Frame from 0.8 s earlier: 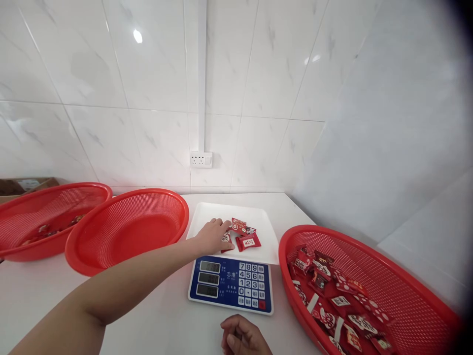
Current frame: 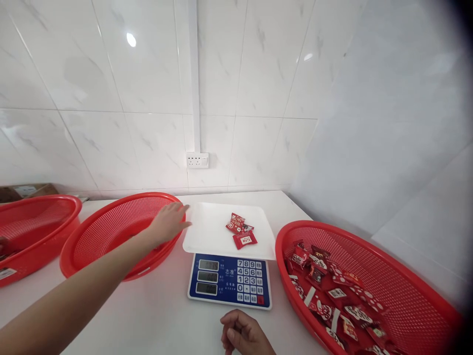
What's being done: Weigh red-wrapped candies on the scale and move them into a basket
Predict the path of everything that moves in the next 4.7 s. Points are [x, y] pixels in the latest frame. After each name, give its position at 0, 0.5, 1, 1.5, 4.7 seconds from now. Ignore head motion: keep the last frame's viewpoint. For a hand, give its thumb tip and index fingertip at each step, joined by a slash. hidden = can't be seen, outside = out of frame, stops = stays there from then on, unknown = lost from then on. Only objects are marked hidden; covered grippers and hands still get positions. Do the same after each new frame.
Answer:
pair of red-wrapped candies: [171, 239] [134, 239] stops
small bunch of red-wrapped candies: [241, 231] [248, 231] [247, 231] [196, 206] [153, 231]
left hand: [191, 222]/[190, 207] [254, 245]/[252, 228] [248, 230]/[246, 224] [200, 209]/[197, 206] unknown
right hand: [228, 331]/[221, 325] [229, 332]/[223, 326] [228, 329]/[222, 326] [228, 331]/[221, 327] [328, 262]/[324, 255]

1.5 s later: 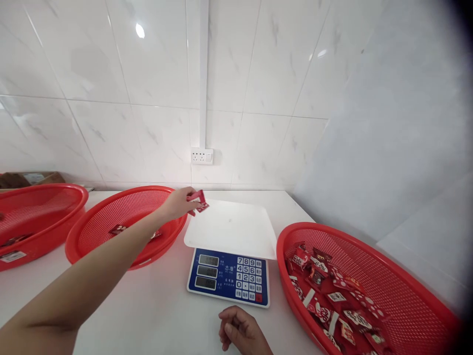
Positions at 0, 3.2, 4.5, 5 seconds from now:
small bunch of red-wrapped candies: [199, 201] [154, 225] stops
handful of red-wrapped candies: hidden [332, 263] [312, 265] [300, 248]
right hand: [225, 324]/[218, 320] [329, 265]/[326, 257] [303, 262]/[304, 263] [302, 245]/[299, 248]

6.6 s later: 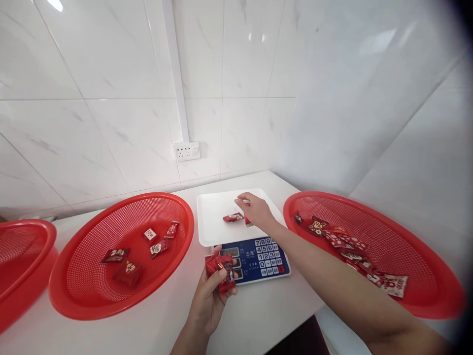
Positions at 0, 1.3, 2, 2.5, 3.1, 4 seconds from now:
handful of red-wrapped candies: [220, 272] [225, 276] [229, 274] [238, 280] [246, 216] [244, 213]
left hand: [226, 267]/[216, 246] [231, 270]/[222, 251] [237, 274]/[232, 257] [253, 287]/[249, 276] [237, 269]/[239, 263] [248, 283]/[247, 273]
right hand: [237, 200]/[237, 200] [258, 228]/[255, 219] [244, 234]/[237, 226] [251, 283]/[248, 276] [255, 228]/[251, 216] [252, 215]/[245, 206]

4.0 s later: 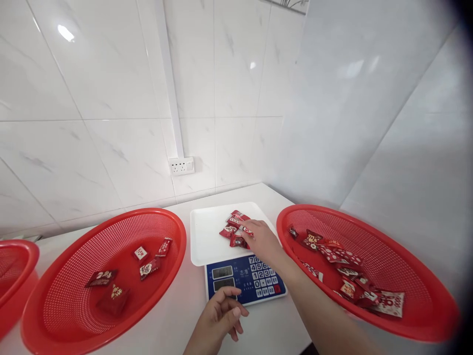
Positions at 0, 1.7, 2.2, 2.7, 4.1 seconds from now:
red plastic basket: [14, 282] [14, 282] [14, 282] hidden [135, 254]
left hand: [240, 307]/[240, 294] [240, 306]/[240, 293] [120, 283]/[110, 265] unknown

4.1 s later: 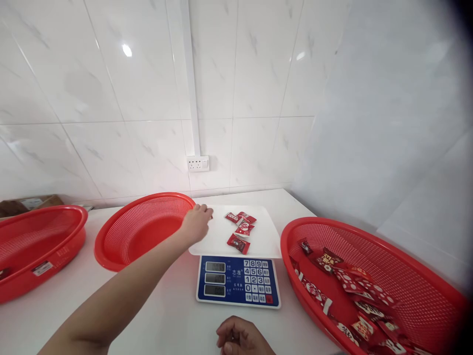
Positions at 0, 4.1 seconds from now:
handful of red-wrapped candies: [241, 230] [205, 208]
left hand: [213, 223]/[212, 216] [208, 213]/[207, 206]

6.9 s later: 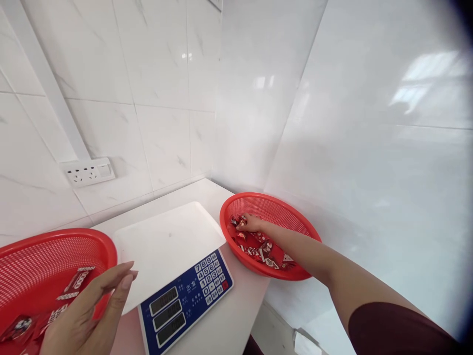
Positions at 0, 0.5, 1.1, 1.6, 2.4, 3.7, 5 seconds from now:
few red-wrapped candies: [241, 222] [245, 203] [170, 230] [178, 232] [174, 240] stops
red candy with white dots: hidden [258, 236] hidden hidden [258, 235] [163, 274] [163, 274]
right hand: [240, 222]/[241, 217] [236, 204]/[237, 198] [165, 217]/[167, 217] [186, 224]/[188, 225] [259, 241]/[256, 235] [206, 299]/[194, 299] [200, 348]/outside

